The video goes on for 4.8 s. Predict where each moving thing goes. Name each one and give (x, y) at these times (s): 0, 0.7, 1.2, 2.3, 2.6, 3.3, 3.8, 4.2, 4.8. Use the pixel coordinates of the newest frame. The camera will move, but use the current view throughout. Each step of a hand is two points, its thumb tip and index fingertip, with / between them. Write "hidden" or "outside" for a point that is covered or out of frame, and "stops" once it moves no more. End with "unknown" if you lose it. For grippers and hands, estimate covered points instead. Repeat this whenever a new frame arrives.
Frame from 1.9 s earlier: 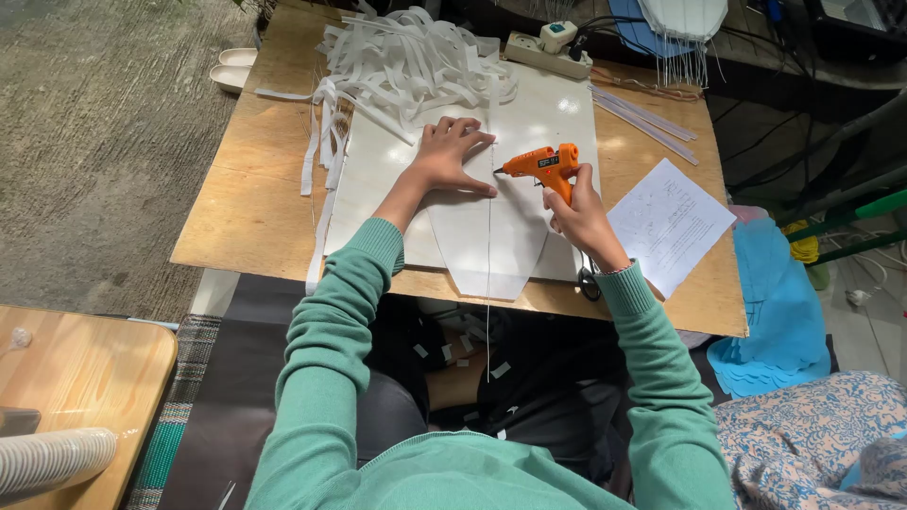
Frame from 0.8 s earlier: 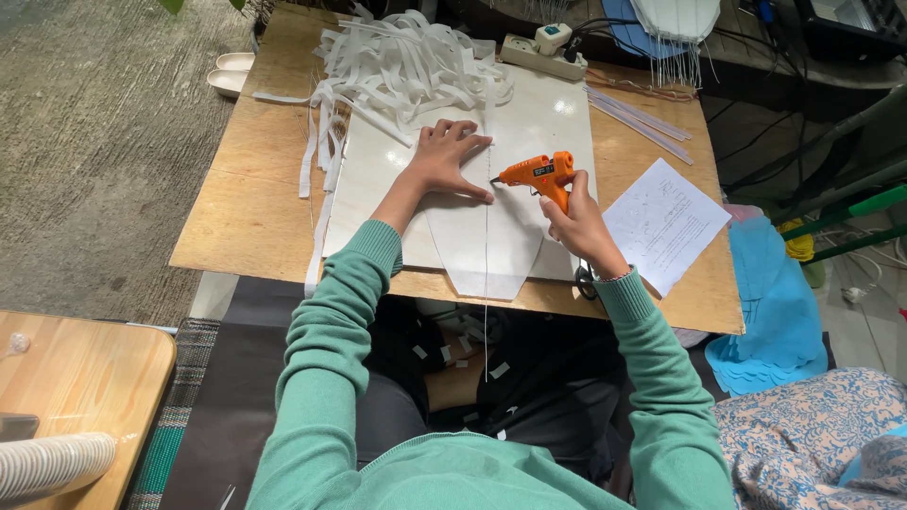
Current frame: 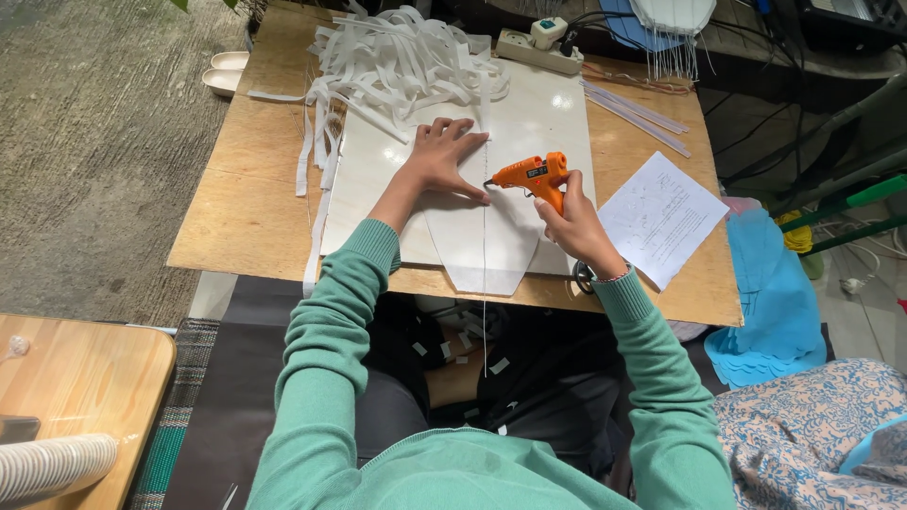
orange hot glue gun: (539, 174) (540, 180) (539, 183) (533, 179) (679, 185) (706, 239) stops
left hand: (492, 204)/(487, 138) (490, 210)/(487, 137) (490, 214)/(486, 136) (487, 215)/(486, 138) (496, 187)/(481, 130) (490, 179)/(482, 136) (478, 176)/(481, 136) (473, 166)/(476, 131) (474, 165)/(473, 133)
right hand: (540, 204)/(553, 185) (540, 208)/(553, 187) (541, 212)/(553, 192) (539, 212)/(552, 184) (670, 197)/(675, 195) (700, 251)/(709, 279) (534, 153)/(552, 150) (472, 107)/(482, 92) (489, 106)/(508, 75)

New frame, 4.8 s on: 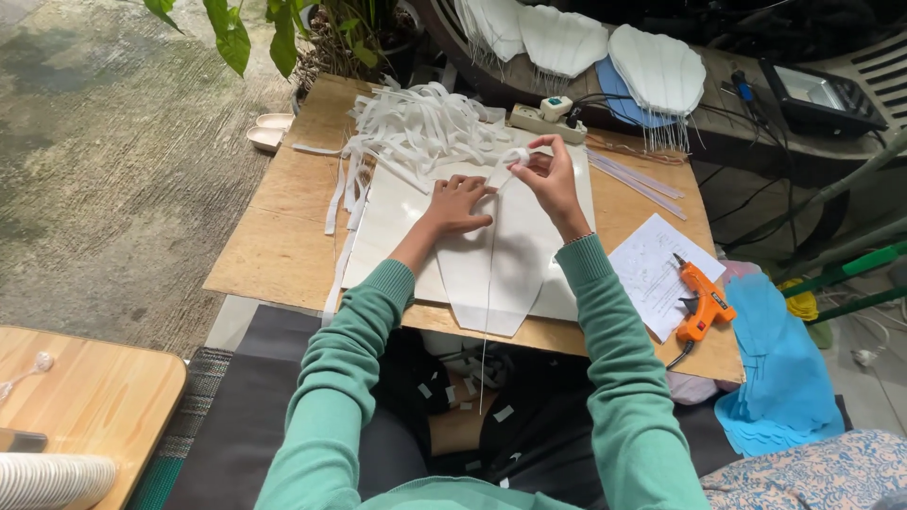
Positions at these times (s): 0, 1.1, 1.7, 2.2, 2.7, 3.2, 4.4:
white fabric strip: (507, 164) (493, 254) (494, 256) (495, 259) (497, 266) stops
left hand: (492, 221)/(492, 194) (491, 214)/(498, 199) (500, 216)/(499, 198) (501, 224)/(499, 198) (500, 245)/(500, 199) (503, 244)/(503, 197) (498, 225)/(507, 200)
right hand: (509, 170)/(527, 145) (493, 296)/(500, 289) (489, 301)/(496, 296) (487, 306)/(493, 297) (510, 292)/(506, 271) (501, 241)/(499, 209) (512, 308)/(494, 279)

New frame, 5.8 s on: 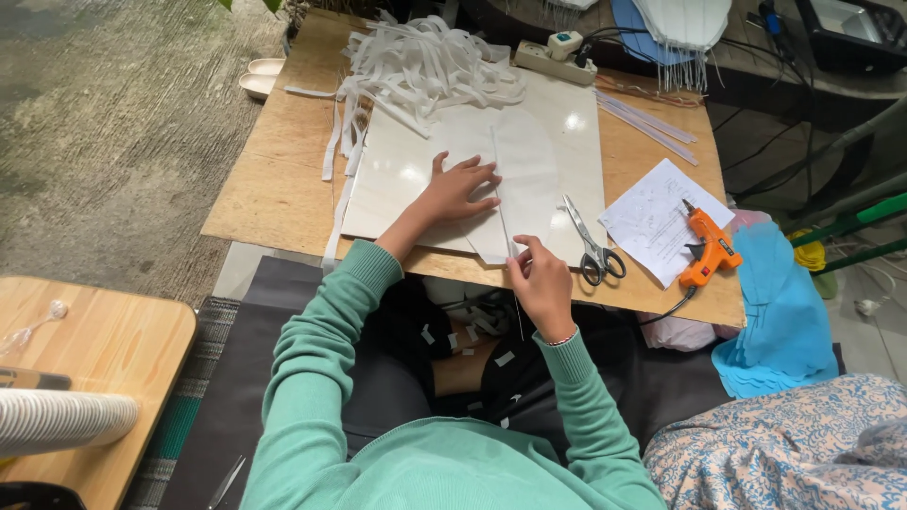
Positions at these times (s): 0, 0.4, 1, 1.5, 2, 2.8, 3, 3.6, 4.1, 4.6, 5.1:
left hand: (499, 200)/(497, 183) (497, 194)/(495, 176) (500, 202)/(493, 185) (497, 208)/(492, 202) (504, 242)/(504, 209) (499, 235)/(501, 196) (500, 235)/(502, 196) (499, 217)/(499, 180) (501, 190)/(503, 163) (500, 191)/(497, 153) (498, 188)/(496, 175)
right hand: (509, 262)/(515, 241) (508, 263)/(504, 247) (503, 269)/(492, 260) (522, 232)/(501, 219) (519, 241)/(499, 220) (487, 283)/(501, 294) (496, 280)/(507, 292) (502, 285)/(509, 300) (511, 284)/(518, 298) (520, 284)/(526, 296) (506, 283)/(513, 298)

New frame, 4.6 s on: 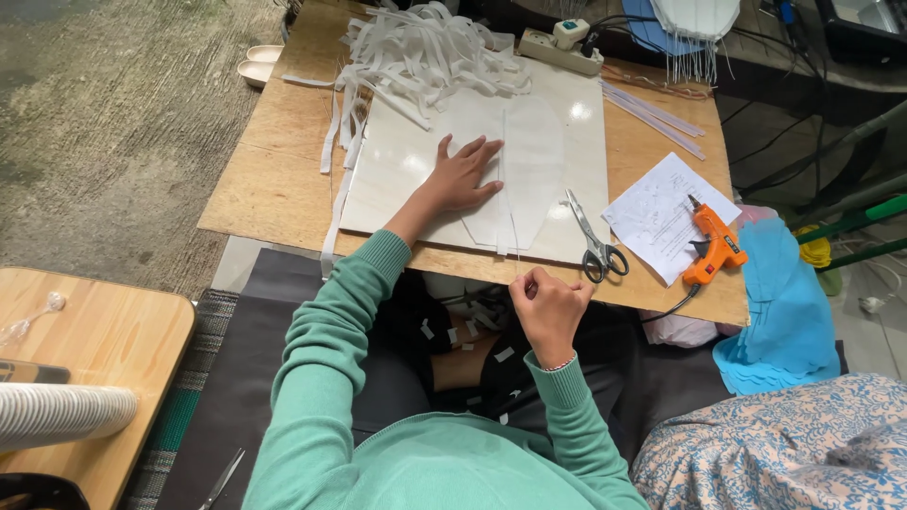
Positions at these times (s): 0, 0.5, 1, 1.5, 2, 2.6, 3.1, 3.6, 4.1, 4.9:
orange hot glue gun: (717, 242) (717, 242) (717, 242) (717, 242) (717, 242) (717, 242) (717, 242) (717, 242) (722, 237) (778, 224)
white fabric strip: (503, 183) (503, 183) (503, 183) (503, 183) (503, 183) (506, 190) (491, 127) (498, 109) stops
left hand: (502, 184)/(500, 144) (500, 181)/(498, 168) (505, 189)/(499, 167) (502, 197)/(500, 164) (500, 226)/(508, 201) (512, 186)/(508, 182) (489, 116)/(498, 118) (501, 192)/(495, 182) (504, 199)/(503, 157) (499, 202)/(504, 156)
right hand: (521, 279)/(527, 292) (507, 279)/(513, 294) (494, 282)/(503, 299) (517, 256)/(525, 238) (535, 258)/(506, 238) (541, 254)/(523, 242) (540, 254)/(523, 239) (725, 254)/(731, 259) (709, 243)/(721, 269) (760, 240)/(748, 238)

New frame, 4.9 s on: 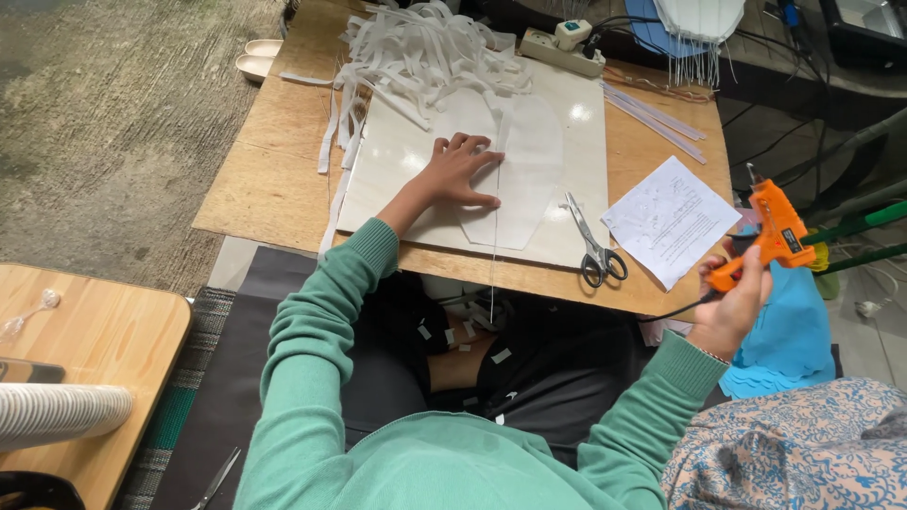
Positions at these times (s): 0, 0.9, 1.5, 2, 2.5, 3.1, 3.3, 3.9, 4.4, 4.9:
orange hot glue gun: (775, 232) (567, 159) (553, 156) (550, 160) (552, 163) (548, 168) (551, 168) (553, 173) stops
right hand: (757, 249)/(745, 246) (562, 179)/(572, 162) (550, 177)/(559, 162) (547, 182)/(555, 166) (550, 186)/(557, 169) (549, 190)/(556, 173) (550, 191)/(558, 173) (551, 196)/(559, 179) stops

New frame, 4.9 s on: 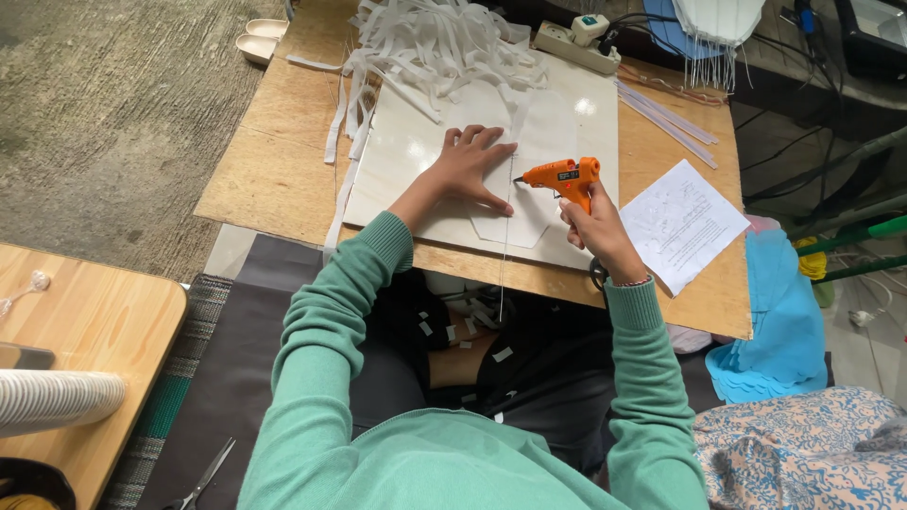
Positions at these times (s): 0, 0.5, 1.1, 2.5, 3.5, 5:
orange hot glue gun: (568, 177) (567, 181) (566, 184) (566, 197) (565, 197) (566, 204)
right hand: (564, 199)/(570, 182) (563, 204)/(568, 185) (563, 209)/(567, 186) (562, 221)/(565, 193) (560, 220)/(563, 195) (562, 230)/(565, 205)

